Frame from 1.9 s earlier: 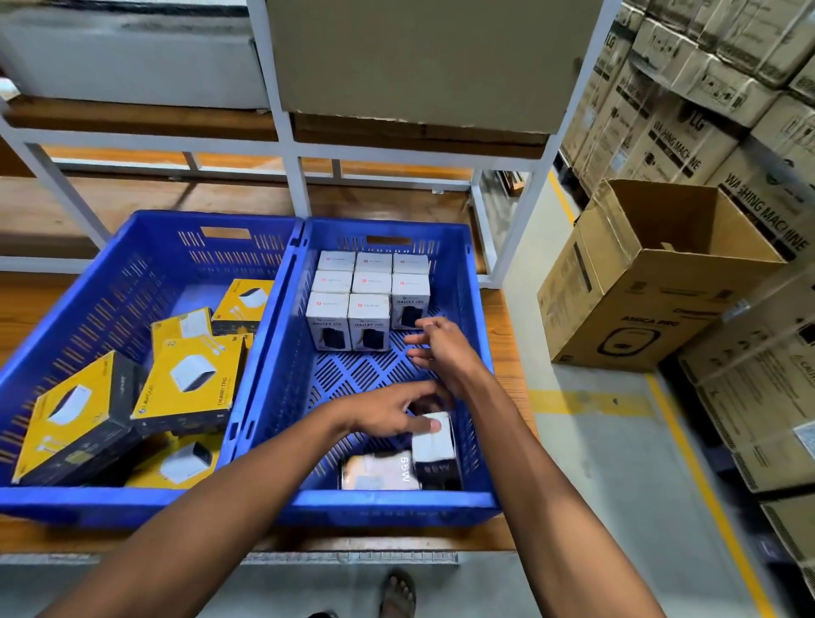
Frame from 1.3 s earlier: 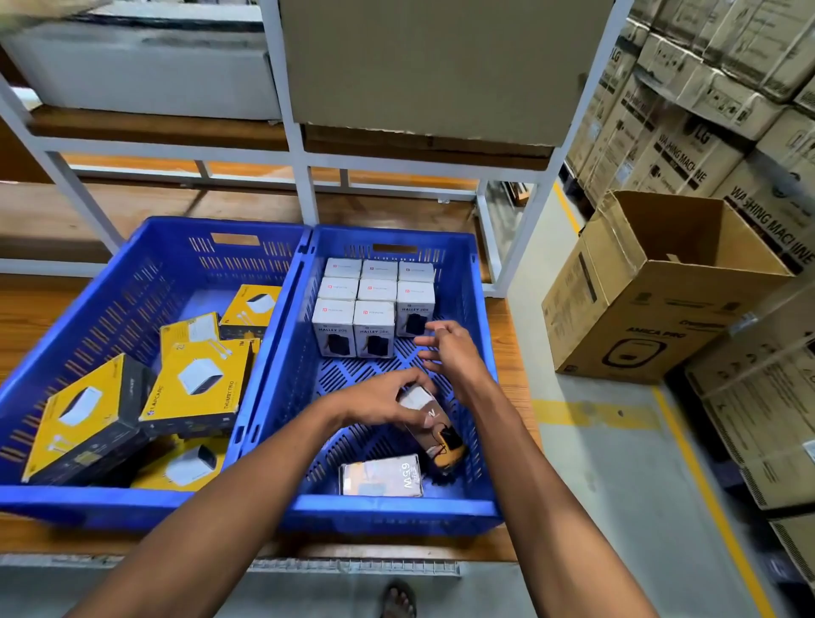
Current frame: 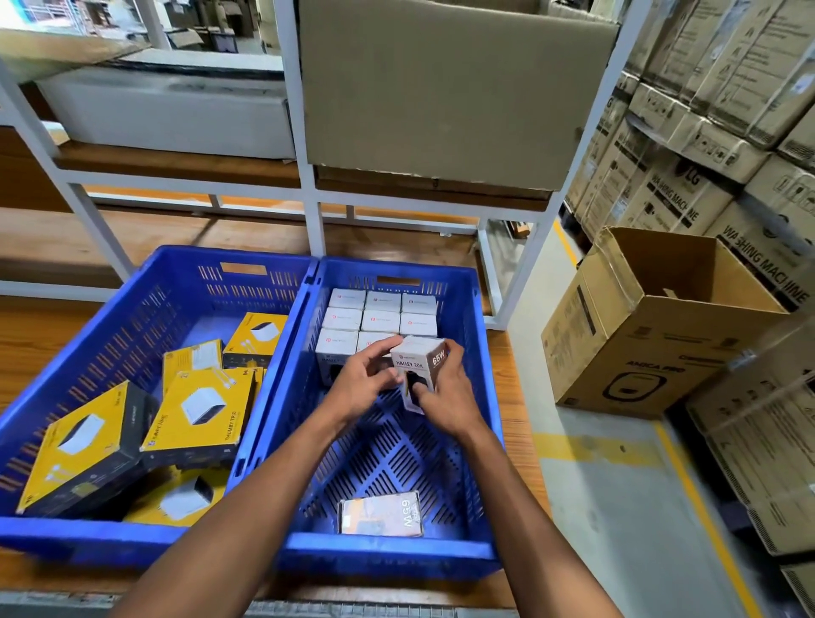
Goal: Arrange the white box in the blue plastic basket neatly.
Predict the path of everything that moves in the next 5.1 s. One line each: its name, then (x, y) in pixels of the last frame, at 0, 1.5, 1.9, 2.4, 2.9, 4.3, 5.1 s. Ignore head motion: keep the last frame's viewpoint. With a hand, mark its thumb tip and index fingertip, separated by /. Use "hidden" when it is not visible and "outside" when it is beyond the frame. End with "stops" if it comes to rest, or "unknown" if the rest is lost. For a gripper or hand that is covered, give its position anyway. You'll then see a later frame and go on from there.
white 65W charger box: (419, 370) (416, 358) (417, 357) (413, 354) (412, 355) (416, 361) (416, 361)
white 65W charger box: (379, 516) (379, 516) (379, 516) (379, 516) (379, 516) (379, 516) (373, 450)
left hand: (396, 376)/(403, 342) (379, 394)/(378, 369) (367, 392)/(362, 372) (366, 397)/(363, 371) (368, 396)/(363, 370) (386, 463)/(379, 456) (360, 420)/(358, 421)
right hand: (417, 386)/(441, 342) (422, 365)/(443, 350) (410, 372)/(443, 336) (405, 375)/(433, 336) (413, 371)/(449, 314) (423, 410)/(438, 403) (415, 431)/(403, 425)

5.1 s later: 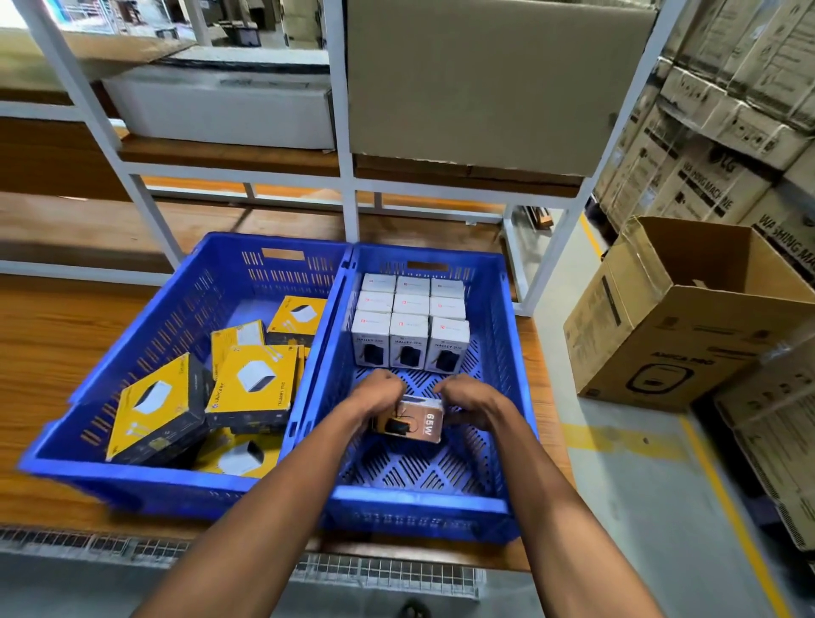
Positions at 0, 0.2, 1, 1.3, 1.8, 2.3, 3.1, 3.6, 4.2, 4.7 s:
white 65W charger box: (410, 419) (412, 413) (412, 403) (410, 382) (388, 357) (367, 355) stops
left hand: (396, 395)/(395, 394) (393, 394)/(398, 381) (409, 418)/(409, 385) (404, 393)/(399, 357) (384, 374)/(382, 385) (381, 396)/(375, 390) (395, 404)/(392, 396) (391, 402)/(388, 406) (389, 399)/(392, 396) (391, 381)/(396, 373)
right hand: (447, 406)/(435, 401) (439, 407)/(432, 388) (430, 403)/(423, 360) (417, 402)/(423, 362) (394, 378)/(399, 348) (397, 384)/(390, 367) (401, 394)/(383, 358) (453, 372)/(478, 345) (456, 372)/(484, 349) (433, 389)/(432, 388)

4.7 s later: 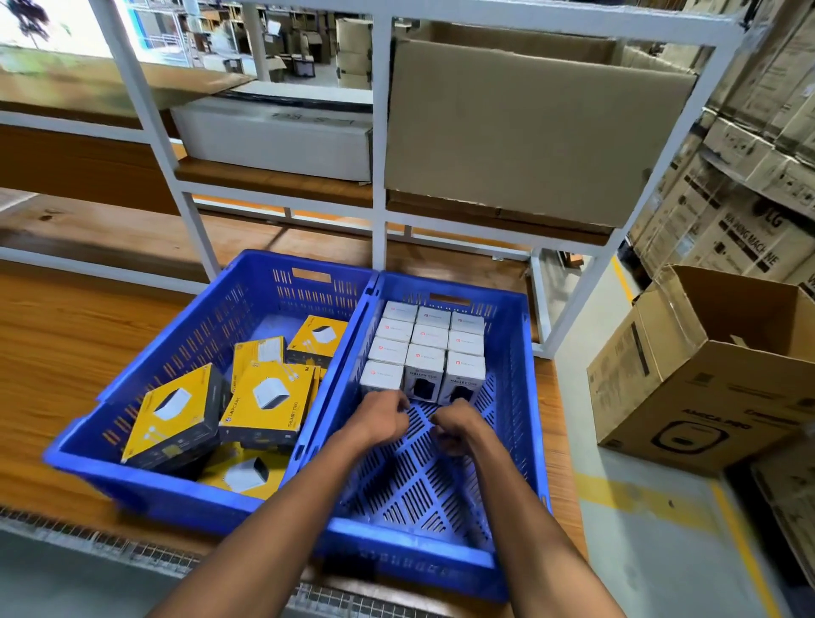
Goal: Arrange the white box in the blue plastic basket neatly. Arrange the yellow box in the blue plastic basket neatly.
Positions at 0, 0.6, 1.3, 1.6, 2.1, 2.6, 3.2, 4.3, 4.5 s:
yellow Lapcare box: (317, 340) (317, 340) (317, 340) (317, 340) (310, 331) (295, 322) (264, 285) (227, 273) (214, 259)
left hand: (401, 413)/(407, 405) (337, 364)/(352, 366) (243, 354)/(258, 353) (259, 340)/(270, 334) (282, 342)/(269, 345) (296, 348)/(277, 347) (273, 325)/(262, 311) (277, 332)/(274, 313) (278, 336)/(275, 322)
right hand: (443, 426)/(442, 424) (375, 347)/(374, 354) (285, 356)/(283, 341) (299, 329)/(297, 321) (309, 345)/(339, 321) (318, 340)/(333, 323) (309, 310)/(316, 290) (299, 315)/(311, 305) (309, 318)/(315, 313)

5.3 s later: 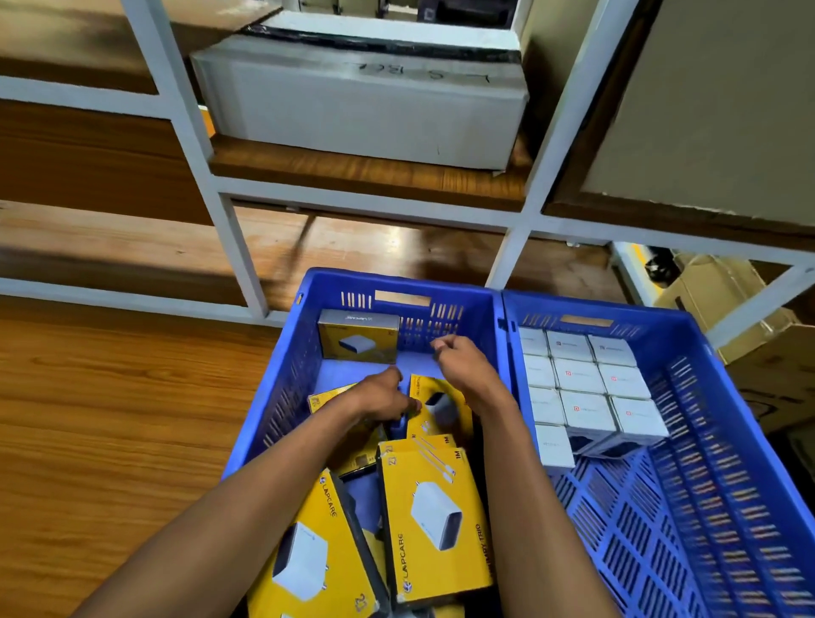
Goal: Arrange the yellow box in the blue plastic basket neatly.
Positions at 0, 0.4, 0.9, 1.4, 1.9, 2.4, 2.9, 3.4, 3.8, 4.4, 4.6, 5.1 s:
yellow Lapcare box: (439, 409) (437, 395) (411, 342) (412, 319) (402, 315) (394, 311) (412, 325) (395, 338) stops
yellow Lapcare box: (350, 433) (350, 433) (350, 433) (350, 433) (350, 433) (350, 433) (350, 433) (350, 433) (350, 438) (348, 458) (348, 459) (358, 414)
left hand: (423, 407)/(400, 376) (431, 412)/(413, 391) (399, 361)/(406, 345) (422, 328)/(405, 294) (400, 349)/(403, 327) (402, 352)/(404, 325) (400, 363)/(403, 340) (380, 390)/(387, 379) (354, 405)/(366, 380) (354, 442)/(357, 419) (353, 440)/(358, 410) (379, 396)/(378, 375)
right hand: (439, 345)/(430, 354) (451, 335)/(445, 342) (444, 332)/(441, 316) (451, 328)/(447, 288) (444, 339)/(428, 298) (446, 340)/(424, 301) (444, 365)/(437, 354) (427, 389)/(424, 376) (402, 412)/(397, 413) (382, 432)/(378, 419) (385, 432)/(388, 424) (410, 393)/(408, 394)

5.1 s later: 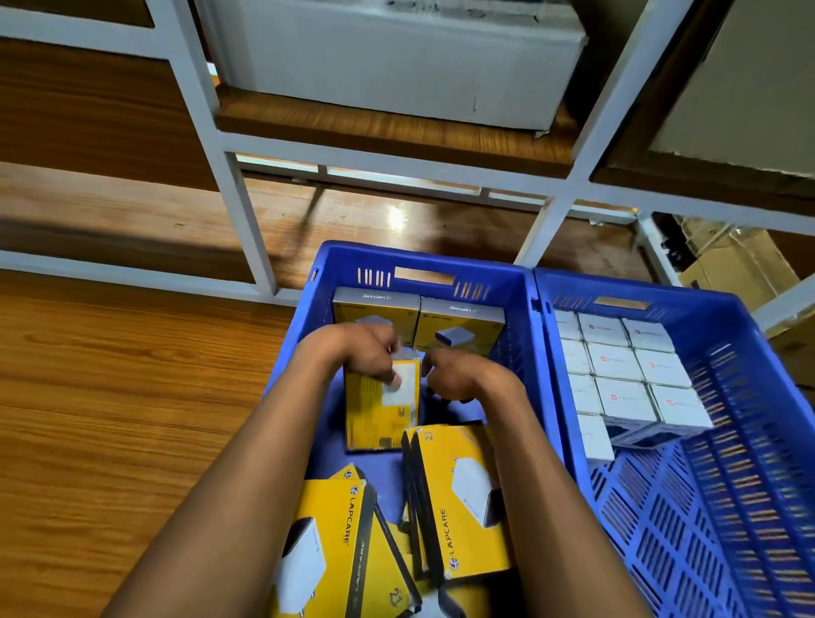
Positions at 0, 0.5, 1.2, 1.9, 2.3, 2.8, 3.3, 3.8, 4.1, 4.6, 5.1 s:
yellow Lapcare box: (383, 401) (414, 338) (426, 342) (406, 330) (397, 329) (372, 327) stops
yellow Lapcare box: (466, 498) (466, 498) (466, 498) (466, 498) (466, 498) (466, 498) (466, 498) (472, 497) (473, 496) (475, 496) (472, 480)
left hand: (400, 381)/(398, 358) (443, 327)/(424, 306) (395, 281)/(412, 275) (378, 323)/(388, 296) (385, 338)/(367, 297) (366, 372)/(374, 354) (410, 373)/(396, 372) (476, 427)/(466, 424) (468, 425)/(451, 419) (437, 413)/(409, 421) (440, 414)/(422, 427)
right hand: (434, 378)/(430, 379) (457, 271)/(424, 331) (450, 336)/(441, 321) (424, 333)/(442, 304) (427, 350)/(426, 344) (419, 364)/(423, 314) (447, 363)/(435, 364) (459, 355)/(442, 353) (466, 369)/(445, 360) (497, 402)/(478, 377) (483, 413)/(466, 389)

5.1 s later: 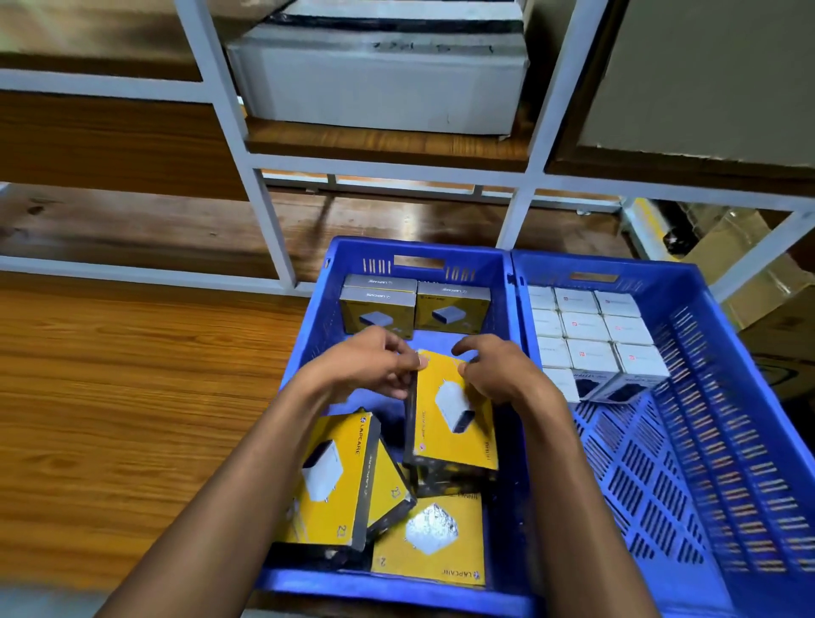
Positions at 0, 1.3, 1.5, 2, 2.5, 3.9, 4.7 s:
yellow Lapcare box: (453, 410) (439, 311) (439, 303) (441, 309) (449, 316) stops
yellow Lapcare box: (452, 478) (452, 478) (452, 478) (452, 478) (452, 478) (452, 478) (451, 422)
left hand: (426, 361)/(415, 374) (422, 319)/(432, 291) (425, 305)/(433, 281) (423, 315)/(431, 291) (427, 325)/(426, 321) (393, 340)/(386, 329) (440, 395)/(425, 380)
right hand: (463, 363)/(451, 347) (462, 327)/(468, 300) (469, 320)/(464, 293) (471, 307)/(466, 295) (470, 328)/(467, 315) (460, 358)/(462, 322) (450, 337)/(442, 326)

